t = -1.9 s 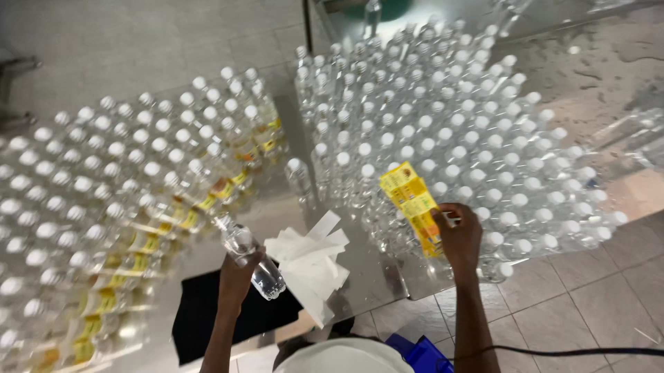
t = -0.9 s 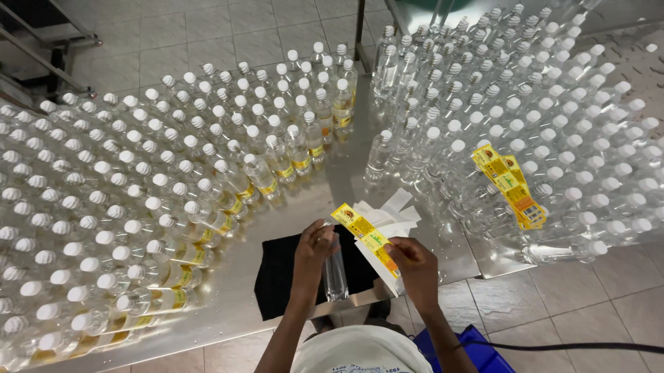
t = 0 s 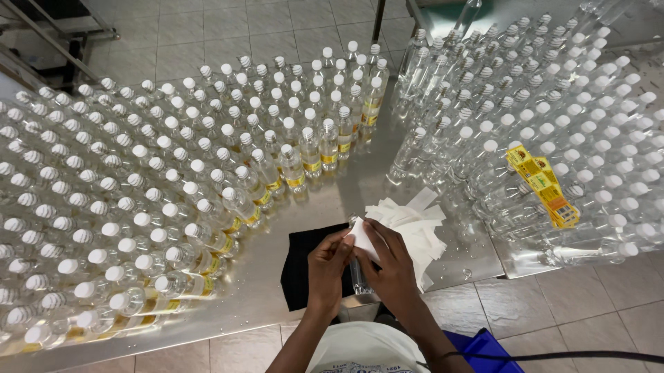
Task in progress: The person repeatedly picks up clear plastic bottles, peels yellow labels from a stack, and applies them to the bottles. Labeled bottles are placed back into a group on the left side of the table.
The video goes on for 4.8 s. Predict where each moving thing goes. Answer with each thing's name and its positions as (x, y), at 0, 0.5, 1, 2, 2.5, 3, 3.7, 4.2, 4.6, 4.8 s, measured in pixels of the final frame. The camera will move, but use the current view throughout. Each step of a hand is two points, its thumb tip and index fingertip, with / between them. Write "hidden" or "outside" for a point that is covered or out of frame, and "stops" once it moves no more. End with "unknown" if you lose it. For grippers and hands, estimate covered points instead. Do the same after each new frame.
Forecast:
yellow bottle label: (364, 239) (359, 251) (395, 258) (449, 213) (434, 231) (430, 239) (421, 251) (411, 260) (416, 254) (419, 253)
left hand: (350, 239)/(353, 230) (345, 246)/(347, 236) (368, 236)/(371, 232) (442, 243)/(426, 225) (431, 232)/(424, 226) (423, 237)/(418, 228) (406, 244)/(411, 232) (392, 241)/(395, 231) (405, 237)/(392, 216) (410, 235)/(397, 216)
right hand: (359, 247)/(364, 225) (352, 258)/(360, 234) (390, 239)/(394, 219) (472, 201)/(473, 193) (438, 240)/(439, 219) (435, 243)/(432, 227) (427, 240)/(422, 240) (425, 254)/(424, 257) (432, 245)/(422, 236) (424, 244)/(418, 241)

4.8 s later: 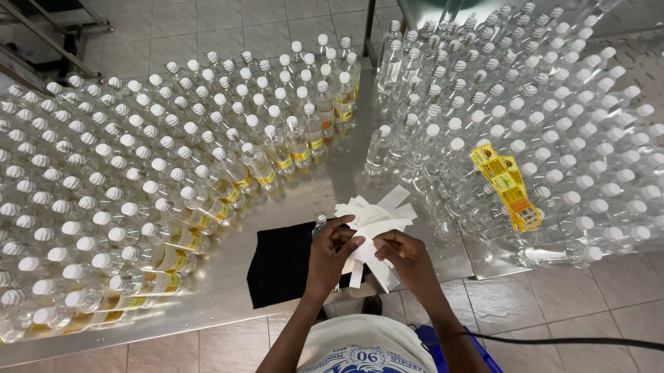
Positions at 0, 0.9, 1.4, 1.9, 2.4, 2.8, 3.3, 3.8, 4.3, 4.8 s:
clear plastic bottle: (321, 230) (321, 230) (321, 230) (321, 230) (321, 230) (321, 230) (321, 230) (321, 230) (321, 230) (315, 244)
yellow bottle label: (371, 254) (546, 209) (542, 222) (514, 235) (337, 289) (252, 263) (236, 248) (254, 234) (253, 226) (256, 225)
white label backing strip: hidden (394, 232) (380, 227) hidden hidden hidden hidden hidden hidden hidden
left hand: (360, 237)/(352, 216) (378, 221)/(385, 226) (354, 204)/(357, 203) (411, 248)/(408, 229) (346, 265)/(346, 248) (319, 280)/(326, 281) (315, 270)/(317, 278) (318, 275)/(319, 281) stops
right hand: (379, 246)/(373, 241) (423, 234)/(417, 232) (514, 234)/(509, 235) (444, 231)/(441, 235) (364, 258)/(366, 251) (341, 260)/(344, 265) (336, 268)/(339, 275) (336, 268)/(338, 274) (333, 267)/(337, 275) (320, 279)/(342, 263)

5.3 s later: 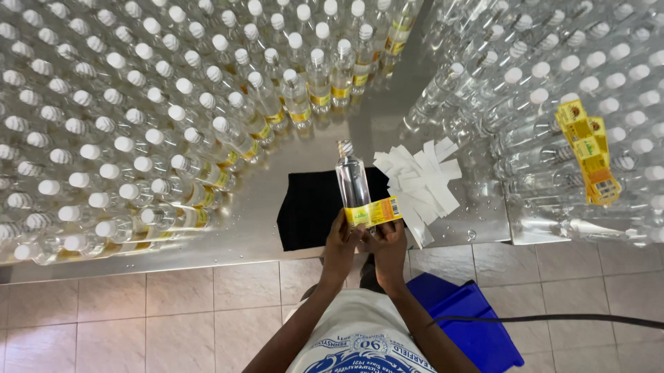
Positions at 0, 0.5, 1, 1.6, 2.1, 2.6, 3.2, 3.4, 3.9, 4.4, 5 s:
clear plastic bottle: (354, 189) (258, 230) (203, 283) (267, 142) (334, 125) (618, 100) (618, 100) (618, 100) hidden hidden hidden
clear plastic bottle: (433, 97) (433, 97) (433, 97) (433, 97) (433, 97) (433, 97) (433, 97) (433, 97) (424, 94) (363, 197) (361, 214)
yellow bottle label: (370, 213) hidden hidden (280, 143) (365, 128) (549, 117) (549, 117) (549, 117) hidden hidden hidden
yellow bottle label: hidden hidden hidden hidden (585, 152) (580, 152) (513, 150) (417, 174) (339, 244) (350, 223) (337, 236)
left hand: (365, 223)/(346, 205) (315, 224)/(297, 199) (293, 240)/(274, 221) (282, 163)/(256, 155) (287, 154)/(278, 151) (362, 187)/(354, 179) (462, 178)/(455, 166) (418, 171)/(410, 168) (337, 233)/(330, 227) (342, 216)/(346, 203) (328, 209)/(367, 216)
right hand: (355, 229)/(382, 207) (320, 240)/(344, 203) (289, 251)/(284, 203) (433, 243)/(444, 227) (569, 212)/(578, 201) (591, 171)/(605, 158) (526, 175)/(527, 172) (454, 166)/(450, 158) (409, 95)/(439, 87) (350, 199)/(371, 170) (357, 189)/(353, 172)

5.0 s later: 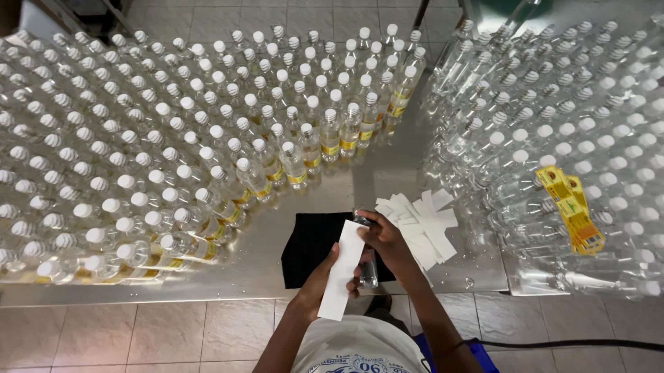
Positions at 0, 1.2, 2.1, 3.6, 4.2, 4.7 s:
yellow bottle label: (342, 270) (365, 247) (405, 268) (454, 248) (473, 249) (468, 250)
left hand: (336, 245)/(371, 254) (355, 249)/(354, 238) (390, 252)/(382, 226) (442, 243)/(438, 235) (460, 251)/(454, 242) (452, 251)/(451, 247)
right hand: (362, 228)/(359, 214) (358, 255)/(362, 233) (411, 248)/(414, 234) (449, 257)/(449, 238) (471, 260)/(468, 241) (465, 264)/(467, 240)

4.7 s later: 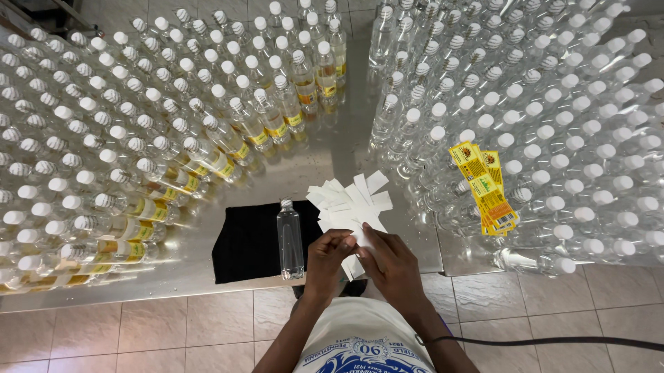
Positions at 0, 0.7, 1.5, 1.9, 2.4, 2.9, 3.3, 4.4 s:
yellow bottle label: (360, 238) (329, 248) (292, 241) (273, 253) (266, 251) (291, 255) (320, 247) (400, 231)
left hand: (353, 239)/(355, 234) (326, 239)/(331, 238) (271, 224)/(278, 221) (271, 236)/(275, 228) (256, 247)/(270, 236) (290, 243)/(297, 239) (302, 226)/(314, 227) (316, 198)/(322, 198)
right hand: (362, 252)/(365, 227) (332, 247)/(333, 236) (340, 239)/(342, 228) (283, 242)/(283, 237) (278, 245)/(278, 239) (298, 249)/(296, 243) (338, 240)/(337, 236) (436, 240)/(433, 238)

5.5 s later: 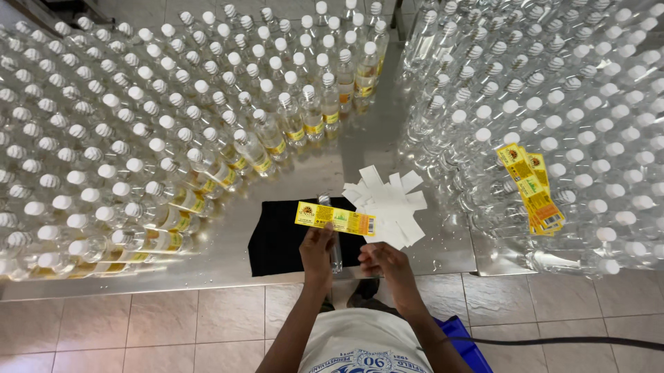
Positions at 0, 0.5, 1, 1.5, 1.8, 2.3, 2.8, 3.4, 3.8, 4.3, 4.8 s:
clear plastic bottle: (330, 236) (330, 236) (330, 236) (330, 236) (330, 236) (330, 228) (278, 221) (233, 229) (216, 200) (213, 193) (211, 185)
yellow bottle label: (335, 219) (325, 246) (325, 252) (326, 251) (328, 252) (339, 245) (308, 227) (254, 235) (223, 204) (222, 195) (226, 194)
stack of yellow labels: (531, 190) (531, 190) (531, 190) (531, 190) (531, 190) (531, 190) (531, 190) (531, 190) (531, 190) (524, 174) (525, 165)
left hand: (331, 225)/(331, 228) (324, 252)/(318, 253) (321, 255)/(320, 260) (323, 255)/(318, 262) (326, 255)/(320, 260) (322, 254)/(306, 246) (308, 245)/(305, 221) (269, 242)/(260, 218) (238, 204)/(216, 201) (239, 200)/(208, 205) (321, 206)/(305, 195)
right hand: (367, 248)/(360, 251) (345, 250)/(347, 255) (344, 253)/(348, 253) (345, 254)/(349, 253) (347, 256)/(353, 252) (330, 258)/(357, 244) (308, 256)/(344, 219) (282, 256)/(286, 218) (380, 250)/(386, 234) (524, 202)/(539, 190) (530, 194)/(533, 177)

